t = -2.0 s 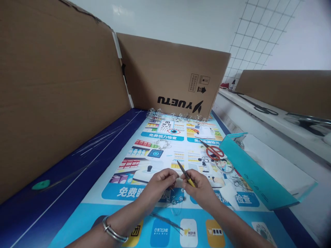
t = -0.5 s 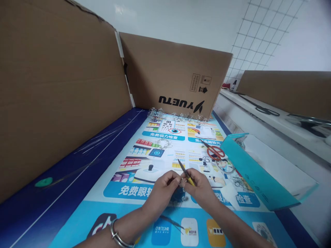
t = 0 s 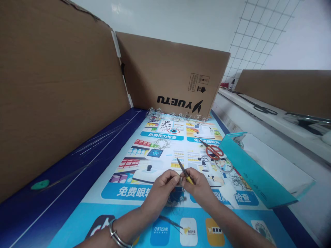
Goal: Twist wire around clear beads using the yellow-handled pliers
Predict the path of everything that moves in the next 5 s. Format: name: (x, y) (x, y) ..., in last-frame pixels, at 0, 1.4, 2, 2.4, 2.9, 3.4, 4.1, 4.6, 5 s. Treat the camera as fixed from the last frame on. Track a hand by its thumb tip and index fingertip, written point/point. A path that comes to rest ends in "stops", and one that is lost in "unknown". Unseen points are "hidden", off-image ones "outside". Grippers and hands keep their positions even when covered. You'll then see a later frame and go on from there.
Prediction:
yellow-handled pliers: (186, 174) (188, 174) (186, 179) (183, 180) (183, 179) (183, 180) (184, 183) (184, 185) (188, 177)
wire strand with clear beads: (178, 194) (182, 197) (169, 180) (167, 179) (170, 177) (170, 179) (170, 182) (170, 182) (170, 176)
left hand: (179, 175)/(179, 183) (182, 180)/(183, 186) (167, 167)/(168, 173) (167, 164)/(167, 170) (168, 165)/(169, 171) (168, 167)/(169, 172) (168, 167)/(169, 174) (168, 167)/(169, 173) (166, 165)/(168, 170)
right hand: (182, 181)/(182, 178) (186, 182)/(184, 178) (186, 184)/(184, 178) (187, 184)/(183, 179) (186, 182)/(183, 177) (187, 183)/(183, 177) (187, 187)/(183, 184) (186, 190)/(185, 189) (189, 182)/(188, 180)

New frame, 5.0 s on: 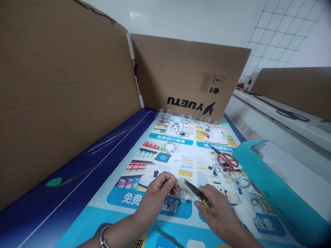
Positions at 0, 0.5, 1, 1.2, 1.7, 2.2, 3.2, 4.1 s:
yellow-handled pliers: (199, 194) (196, 198) (194, 198) (194, 198) (194, 196) (195, 196) (195, 201) (196, 202)
left hand: (174, 179)/(175, 185) (177, 184)/(179, 188) (179, 184)/(181, 188) (179, 185)/(180, 188) (179, 187)/(182, 190) (180, 188)/(182, 191) (178, 183)/(178, 189) (179, 183)/(180, 189)
right hand: (199, 200)/(199, 198) (200, 204)/(196, 199) (199, 204)/(196, 202) (200, 204)/(197, 202) (201, 202)/(197, 196) (202, 203)/(199, 197) (201, 209)/(198, 207) (200, 209)/(197, 205)

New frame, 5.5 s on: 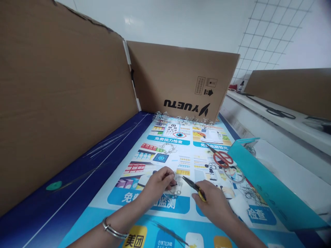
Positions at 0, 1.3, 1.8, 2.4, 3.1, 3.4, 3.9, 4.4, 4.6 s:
yellow-handled pliers: (197, 187) (194, 190) (189, 197) (190, 202) (191, 202) (192, 201) (191, 200) (194, 192) (193, 191)
wire strand with clear beads: (174, 189) (174, 192) (174, 192) (175, 196) stops
left hand: (174, 175)/(175, 178) (166, 175)/(169, 177) (165, 184)/(164, 187) (169, 188)/(168, 193) (170, 189)/(168, 193) (167, 183)/(166, 186) (167, 180)/(166, 182) (169, 184)/(175, 180) (160, 180)/(163, 182)
right hand: (196, 193)/(197, 192) (195, 196)/(195, 193) (195, 201)/(192, 200) (198, 207)/(196, 206) (199, 207)/(196, 207) (199, 206)/(195, 205) (196, 205)/(195, 204) (195, 198)/(195, 193) (196, 198)/(195, 191)

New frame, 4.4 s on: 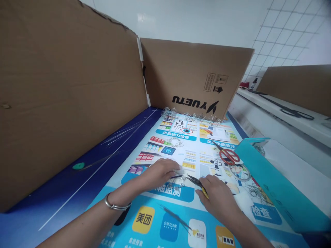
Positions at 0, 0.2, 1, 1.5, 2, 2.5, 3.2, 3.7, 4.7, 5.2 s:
yellow-handled pliers: (199, 183) (198, 182) (187, 193) (196, 187) (194, 187) (196, 182) (188, 175) (188, 176) (191, 180) (193, 178)
wire strand with clear beads: (178, 183) (178, 183) (178, 183) (181, 184) (183, 188) (182, 188) (181, 189) (180, 190) (175, 191) (176, 188)
thin black rod: (174, 177) (174, 177) (174, 177) (175, 177) (177, 184) (175, 178) stops
left hand: (176, 173)/(182, 170) (168, 168)/(171, 171) (170, 171)/(171, 169) (171, 178)/(168, 181) (179, 190)/(179, 186) (174, 182)/(173, 185) (176, 175)/(174, 180) (176, 176)/(175, 181) (174, 170)/(175, 174) (173, 168)/(176, 171)
right hand: (200, 189)/(200, 184) (200, 188)/(199, 182) (191, 199)/(187, 191) (200, 194)/(198, 188) (198, 195)/(196, 188) (201, 186)/(197, 180) (199, 179)/(191, 176) (198, 179)/(190, 172) (196, 179)/(191, 177) (196, 181)/(191, 178)

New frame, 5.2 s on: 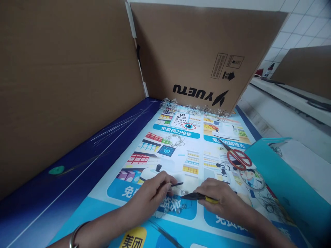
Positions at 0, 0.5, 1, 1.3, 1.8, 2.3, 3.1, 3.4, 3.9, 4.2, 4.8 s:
yellow-handled pliers: (198, 196) (195, 199) (187, 204) (189, 205) (188, 202) (187, 203) (199, 193) (200, 192) (198, 194) (203, 194) (193, 203)
wire strand with clear beads: (174, 203) (172, 204) (168, 208) (168, 208) (168, 206) (168, 207) (170, 204) (170, 205) (170, 206) (169, 206) (170, 214)
thin black rod: (174, 185) (173, 186) (172, 189) stops
left hand: (171, 183)/(174, 185) (169, 181)/(169, 186) (169, 182)/(166, 190) (169, 182)/(166, 190) (168, 182)/(166, 188) (169, 182)/(167, 188) (169, 187)/(172, 188) (170, 187)/(172, 192) (167, 188)/(169, 193) (168, 188)/(168, 193) (171, 196)/(172, 204)
right hand: (201, 201)/(194, 196) (199, 203)/(194, 195) (200, 206)/(190, 198) (200, 208)/(192, 200) (200, 207)/(192, 198) (200, 207)/(191, 197) (200, 199)/(195, 189) (199, 197)/(196, 188) (200, 199)/(196, 189) (203, 200)/(201, 188) (200, 208)/(193, 196)

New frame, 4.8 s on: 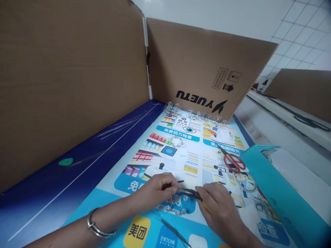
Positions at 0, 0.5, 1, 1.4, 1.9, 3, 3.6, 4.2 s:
yellow-handled pliers: (195, 195) (191, 193) (191, 192) (191, 193) (195, 191) (191, 199) stops
left hand: (177, 188)/(178, 194) (174, 188)/(174, 193) (175, 188)/(175, 193) (173, 189)/(174, 194) (175, 187)/(176, 193) (171, 193)/(172, 199) (171, 192)/(172, 197) (173, 193)/(173, 198)
right hand: (201, 199)/(196, 189) (203, 198)/(194, 186) (205, 197)/(194, 186) (204, 198)/(195, 187) (203, 195)/(197, 185) (200, 208)/(196, 195) stops

